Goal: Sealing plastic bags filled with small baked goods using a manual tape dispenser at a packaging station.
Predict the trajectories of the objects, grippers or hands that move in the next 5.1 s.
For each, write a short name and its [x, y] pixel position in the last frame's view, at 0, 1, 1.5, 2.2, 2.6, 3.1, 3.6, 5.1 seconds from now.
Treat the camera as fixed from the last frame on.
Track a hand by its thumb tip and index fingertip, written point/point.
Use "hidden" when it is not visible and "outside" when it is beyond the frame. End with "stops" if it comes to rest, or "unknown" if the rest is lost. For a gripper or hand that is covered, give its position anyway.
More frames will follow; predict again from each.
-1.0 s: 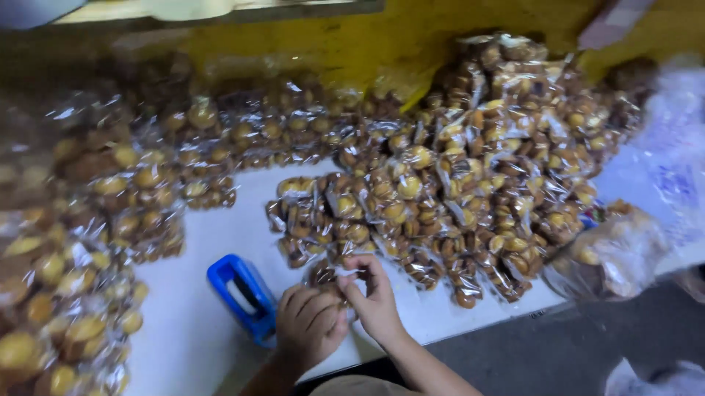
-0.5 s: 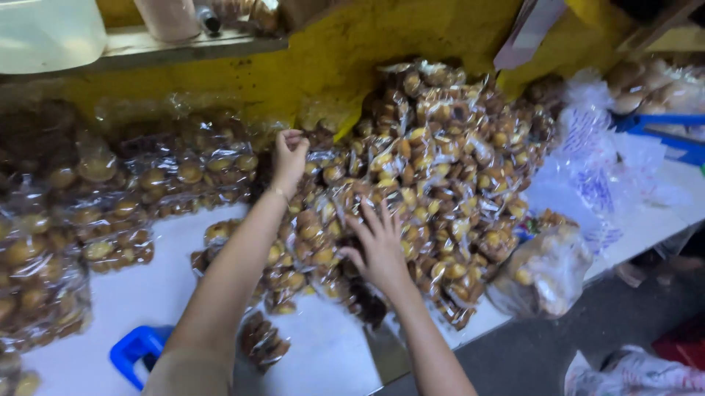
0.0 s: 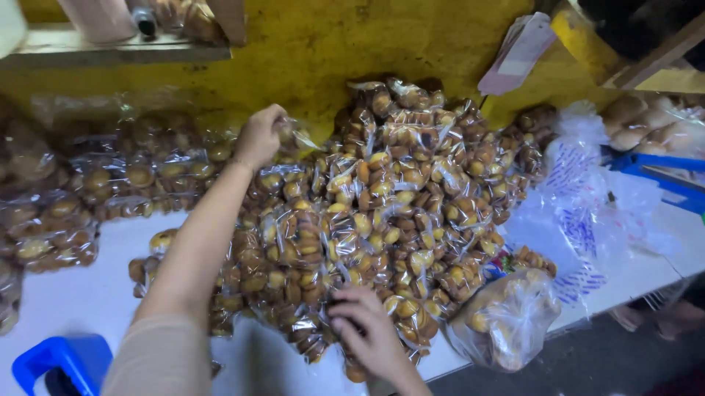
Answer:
small clear bag of golden cookies: [290, 137] outside [257, 384] outside outside [317, 332] [397, 275] [397, 275]
small clear bag of golden-brown cookies: hidden hidden hidden hidden hidden [254, 191] [265, 167] [294, 374]
left hand: [281, 124]/[287, 125] outside outside outside outside [255, 243]/[261, 240] [269, 180]/[271, 147] [298, 354]/[289, 348]
right hand: [335, 319]/[327, 310] outside/[257, 365] outside outside outside [293, 350]/[310, 330] [398, 308]/[394, 296] [291, 390]/[295, 383]

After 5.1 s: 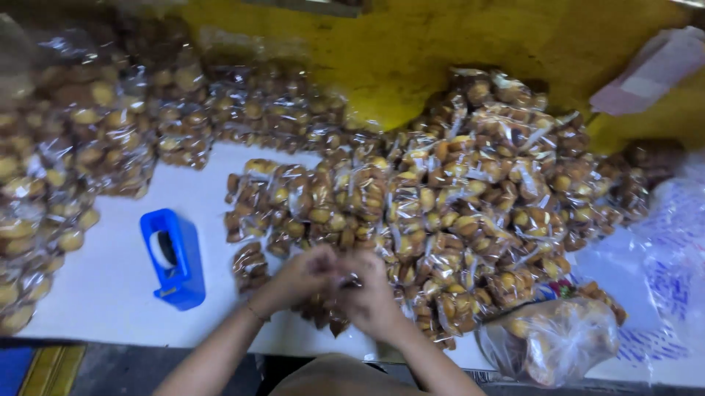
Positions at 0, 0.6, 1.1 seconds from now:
small clear bag of golden-brown cookies: [334, 290] [299, 331] [287, 315]
left hand: [340, 279]/[335, 272] [289, 321]/[300, 310] [284, 315]/[276, 318]
right hand: [329, 300]/[333, 297] [292, 307]/[299, 296] [296, 309]/[299, 311]

